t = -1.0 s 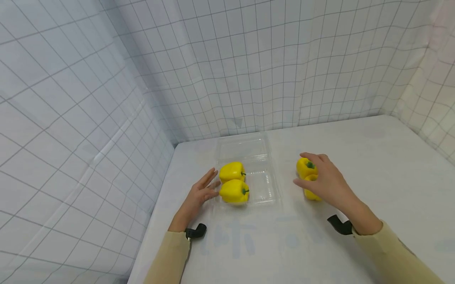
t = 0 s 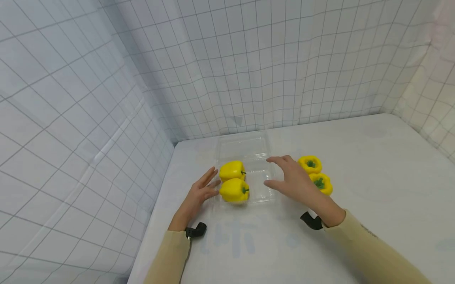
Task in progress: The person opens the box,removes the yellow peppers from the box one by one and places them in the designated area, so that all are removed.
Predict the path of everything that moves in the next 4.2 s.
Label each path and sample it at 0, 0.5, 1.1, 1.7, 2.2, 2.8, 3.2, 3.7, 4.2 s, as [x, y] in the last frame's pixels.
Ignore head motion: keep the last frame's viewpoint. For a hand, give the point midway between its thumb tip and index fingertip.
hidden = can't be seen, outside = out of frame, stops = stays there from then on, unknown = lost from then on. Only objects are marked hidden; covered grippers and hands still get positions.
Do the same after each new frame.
right hand: [259, 172] [249, 174] [239, 179] [228, 187] [227, 189] [226, 187] [226, 186] stops

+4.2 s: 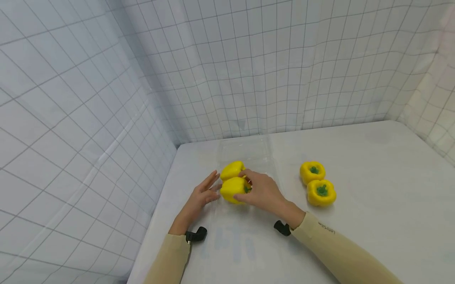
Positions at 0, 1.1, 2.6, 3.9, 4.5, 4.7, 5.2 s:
yellow bell pepper: [235, 190] [236, 185] [251, 164] [283, 152] [300, 148] [306, 146] [322, 142]
right hand: [230, 187] [231, 181] [246, 162] [275, 151] [290, 147] [296, 145] [313, 142]

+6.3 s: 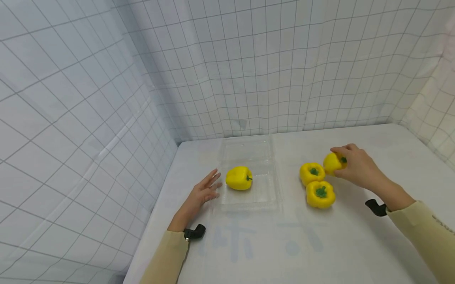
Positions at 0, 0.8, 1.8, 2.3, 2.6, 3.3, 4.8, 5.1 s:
right hand: [325, 161] [320, 168] [315, 162] [301, 159] [293, 158] [271, 160] [243, 175] [240, 179]

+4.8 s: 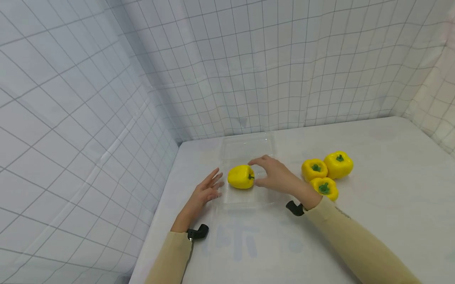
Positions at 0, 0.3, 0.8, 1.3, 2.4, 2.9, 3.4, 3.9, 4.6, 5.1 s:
yellow bell pepper: [241, 177] [241, 177] [241, 176] [241, 177] [241, 178] [242, 178] [244, 178] [247, 175] [249, 174] [253, 171]

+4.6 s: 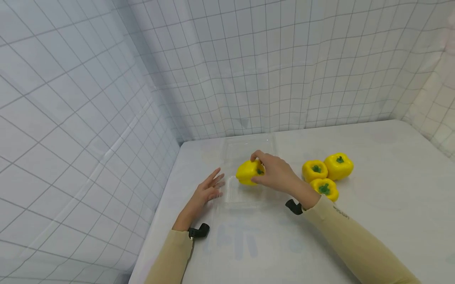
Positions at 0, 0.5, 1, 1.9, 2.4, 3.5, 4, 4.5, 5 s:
yellow bell pepper: [250, 174] [254, 171] [261, 169] [275, 165] [285, 162] [317, 163] [332, 165] [346, 168] [354, 174]
right hand: [244, 171] [248, 169] [255, 167] [269, 163] [278, 160] [304, 159] [318, 161] [331, 162] [339, 166]

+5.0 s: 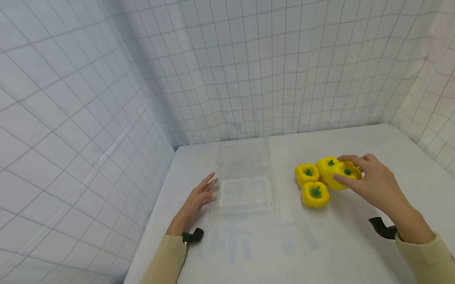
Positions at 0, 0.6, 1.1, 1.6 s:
yellow bell pepper: [343, 176] [343, 184] [342, 189] [340, 187]
right hand: [329, 168] [330, 176] [328, 180] [331, 176]

